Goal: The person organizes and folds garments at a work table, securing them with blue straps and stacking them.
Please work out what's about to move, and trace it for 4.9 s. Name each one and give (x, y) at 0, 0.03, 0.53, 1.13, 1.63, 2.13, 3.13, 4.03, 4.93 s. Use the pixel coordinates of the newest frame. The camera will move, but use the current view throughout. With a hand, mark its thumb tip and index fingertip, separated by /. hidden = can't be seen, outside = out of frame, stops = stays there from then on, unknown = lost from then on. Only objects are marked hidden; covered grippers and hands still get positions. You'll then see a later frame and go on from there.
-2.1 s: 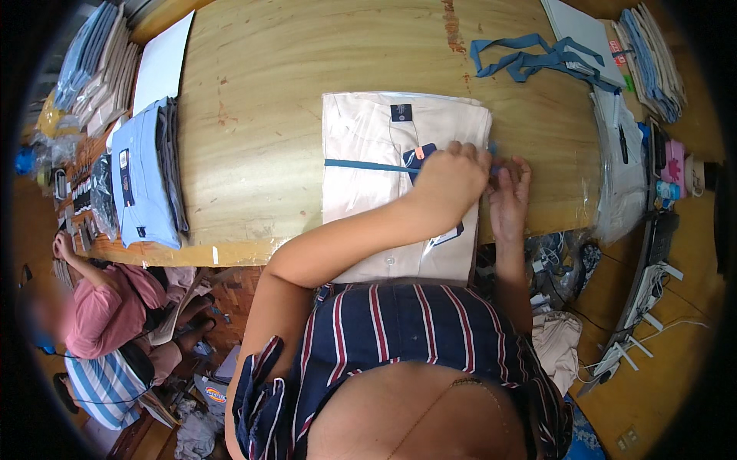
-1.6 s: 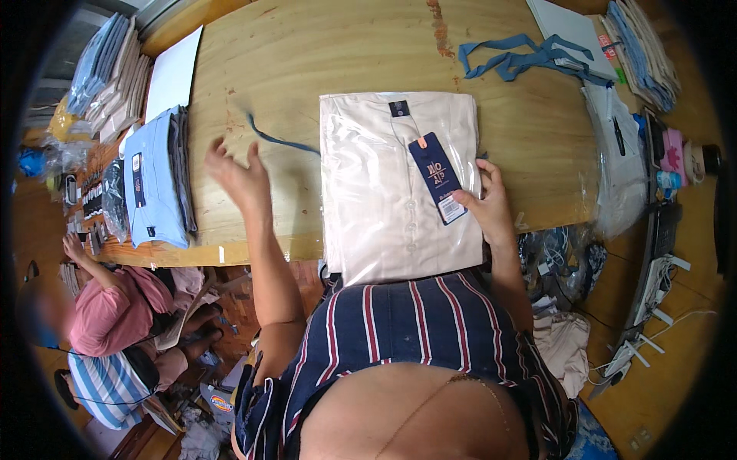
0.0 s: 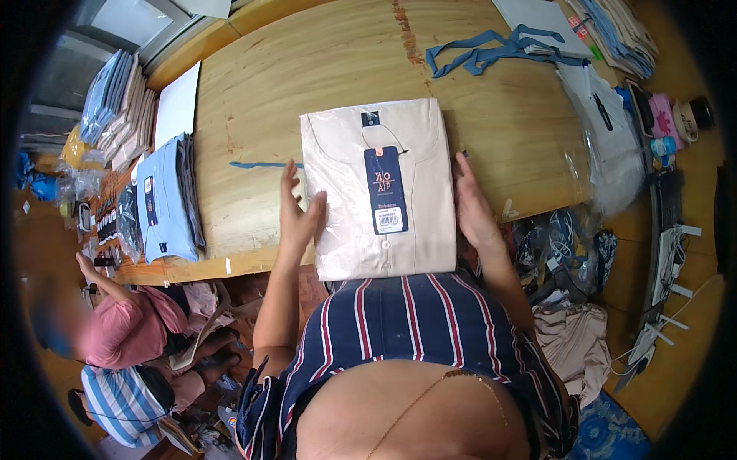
stack of bagged cream shirts: (380, 190) (382, 190) (384, 186) (384, 186) (384, 186) (384, 186) (384, 186) (369, 186) (311, 173)
blue fabric strap: (274, 164) (274, 164) (297, 169) (297, 199) (462, 191) (380, 173) (355, 172) (362, 172) (266, 130)
left hand: (311, 190)/(289, 161) (323, 195)/(298, 164) (286, 172)/(284, 168) (251, 221)/(255, 223) (381, 146)/(407, 136) (451, 190)/(449, 184) (438, 191)/(440, 187) (268, 161)/(292, 181) (274, 141)/(276, 143)
right hand: (455, 182)/(454, 157) (448, 189)/(452, 159) (464, 157)/(464, 148) (485, 163)/(479, 171) (440, 190)/(438, 184) (472, 165)/(466, 161) (461, 173)/(452, 166) (414, 157)/(425, 171) (318, 154)/(323, 153)

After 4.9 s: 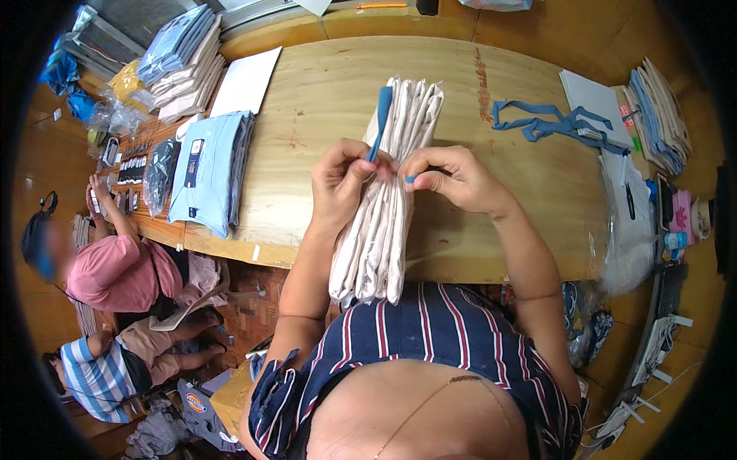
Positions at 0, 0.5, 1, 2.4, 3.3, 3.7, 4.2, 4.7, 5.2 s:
stack of bagged cream shirts: (385, 195) (388, 203) (391, 206) (426, 212) (520, 316) (467, 343) hidden hidden hidden
blue fabric strap: (375, 147) (407, 183) (410, 181) (434, 192) (506, 324) (476, 341) hidden hidden hidden
left hand: (372, 158)/(371, 160) (395, 165)/(387, 160) (403, 170)/(399, 170) (388, 177)/(368, 155) (505, 323)/(500, 269) (407, 367)/(424, 339) (326, 357)/(322, 322) (168, 196)/(168, 198) (195, 191)/(198, 199)
right hand: (410, 183)/(411, 183) (451, 171)/(453, 193) (433, 193)/(435, 185) (482, 206)/(483, 199) (512, 357)/(524, 340) (475, 352)/(491, 349) (501, 253)/(521, 258) (440, 321)/(433, 305) (215, 186)/(233, 176)

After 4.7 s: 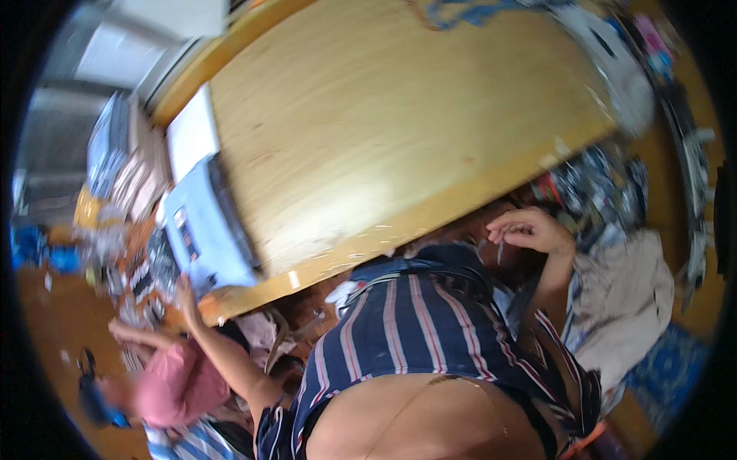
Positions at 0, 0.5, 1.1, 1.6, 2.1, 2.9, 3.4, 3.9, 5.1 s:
stack of folded blue shirts: (210, 230) (214, 222) (194, 213) (196, 124) (193, 126) (187, 128) stops
bunch of blue straps: (478, 11) (478, 11) (478, 11) (478, 11) (478, 11) outside (567, 10) (614, 25) (582, 9)
cream shirt with hang tags: hidden hidden hidden hidden hidden hidden hidden (606, 346) (628, 133)
left hand: (183, 273)/(186, 274) (205, 253)/(213, 259) (194, 262)/(193, 263) (175, 163)/(172, 174) (170, 165)/(170, 184) (303, 190)/(272, 187) outside/(413, 2) (649, 50)/(656, 48) unknown
right hand: (506, 241)/(491, 228) (219, 235)/(232, 216) (213, 229)/(214, 193) (230, 138)/(240, 102) (518, 97)/(517, 84) outside (594, 259)/(602, 250) (564, 356)/(568, 362) (664, 151)/(667, 140)

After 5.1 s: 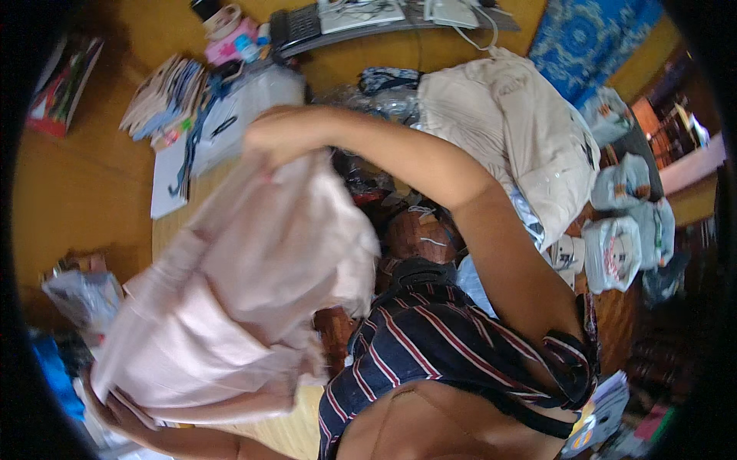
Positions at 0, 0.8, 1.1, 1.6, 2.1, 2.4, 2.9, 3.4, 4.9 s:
cream shirt with hang tags: (236, 299) (273, 316) (275, 316) (273, 315) (273, 318) (265, 323) (277, 340) (268, 339) (203, 421)
left hand: (96, 382)/(82, 363) (308, 376)/(297, 373) (269, 362)/(266, 361) (270, 351)/(267, 350) (269, 342)/(264, 341) (268, 335)/(260, 334) (243, 385)/(240, 388) (229, 381)/(222, 379) unknown
right hand: (272, 180)/(265, 163) (236, 246)/(227, 252) (254, 328)/(249, 333) (276, 322)/(268, 318) (256, 321)/(252, 317) (256, 341)/(250, 336) (247, 350)/(239, 344) (234, 342)/(224, 338) (109, 327)/(98, 326)

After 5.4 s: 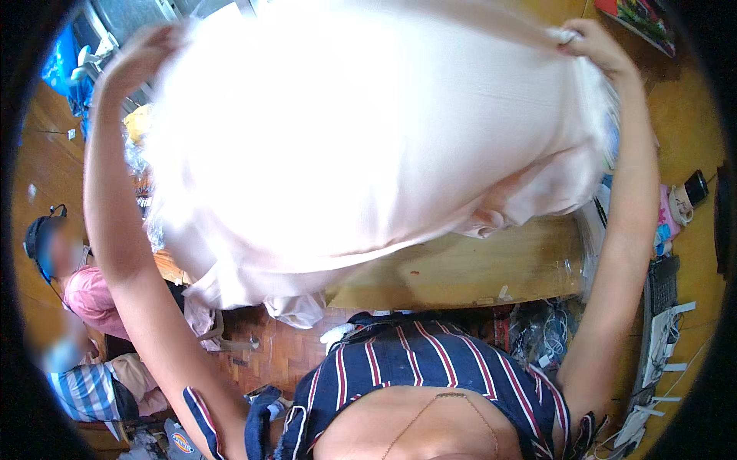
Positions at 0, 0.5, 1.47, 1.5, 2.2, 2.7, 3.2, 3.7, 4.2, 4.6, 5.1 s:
cream shirt with hang tags: (368, 144) (356, 34) (420, 229) (419, 229) (406, 241) (405, 231) stops
cardboard sheet: hidden hidden (552, 134) (552, 134) (552, 134) (552, 134) (552, 134) (555, 137) (469, 91) (338, 231) (336, 234)
left hand: (189, 56)/(192, 52) (126, 61)/(124, 53) (315, 264)/(304, 248) (313, 263)/(303, 249) (287, 192)/(277, 193) (317, 134)/(313, 136) (295, 161)/(286, 151) (302, 253)/(292, 233) (289, 282)/(278, 266) (286, 273)/(278, 261) (319, 275)/(309, 261)
right hand: (575, 55)/(572, 47) (681, 130)/(684, 116) (548, 290)/(560, 270) (545, 293)/(558, 273) (528, 197)/(538, 191) (515, 136)/(519, 140) (521, 143)/(527, 140) (543, 168)/(552, 160) (537, 141)/(538, 138) (408, 252)/(411, 250) (393, 264)/(399, 258)

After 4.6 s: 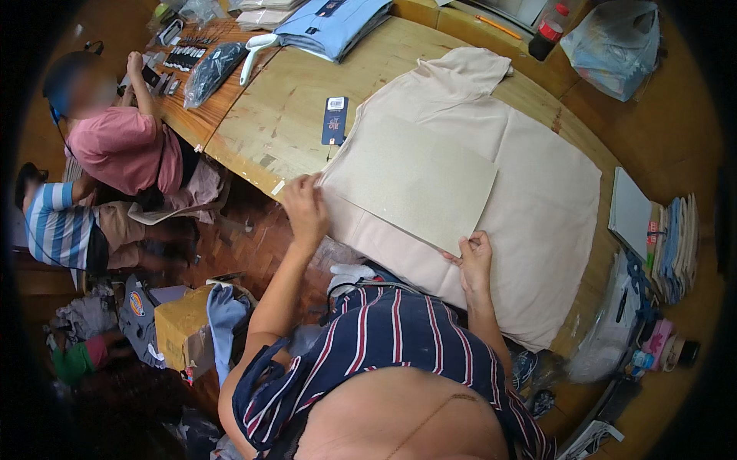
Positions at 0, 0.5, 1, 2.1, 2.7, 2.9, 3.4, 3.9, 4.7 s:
cream shirt with hang tags: (501, 201) (501, 201) (501, 201) (463, 230) (438, 213) (460, 216) (463, 230) (476, 240) (480, 258)
cardboard sheet: (412, 181) (405, 179) (403, 214) stops
left hand: (325, 193)/(322, 176) (360, 211)/(357, 192) (360, 167)/(359, 158) (338, 217)/(360, 187) (346, 216)/(351, 180) (342, 210)/(345, 171) (381, 154)/(389, 126) (398, 189)/(411, 159) (298, 223)/(316, 193)
right hand: (462, 235)/(467, 234) (442, 238)/(450, 235) (564, 197)/(564, 197) (567, 302)/(566, 299) (407, 97)/(403, 85) (357, 251)/(334, 222) (529, 234)/(534, 222) (510, 234)/(529, 219) (568, 351)/(575, 342)

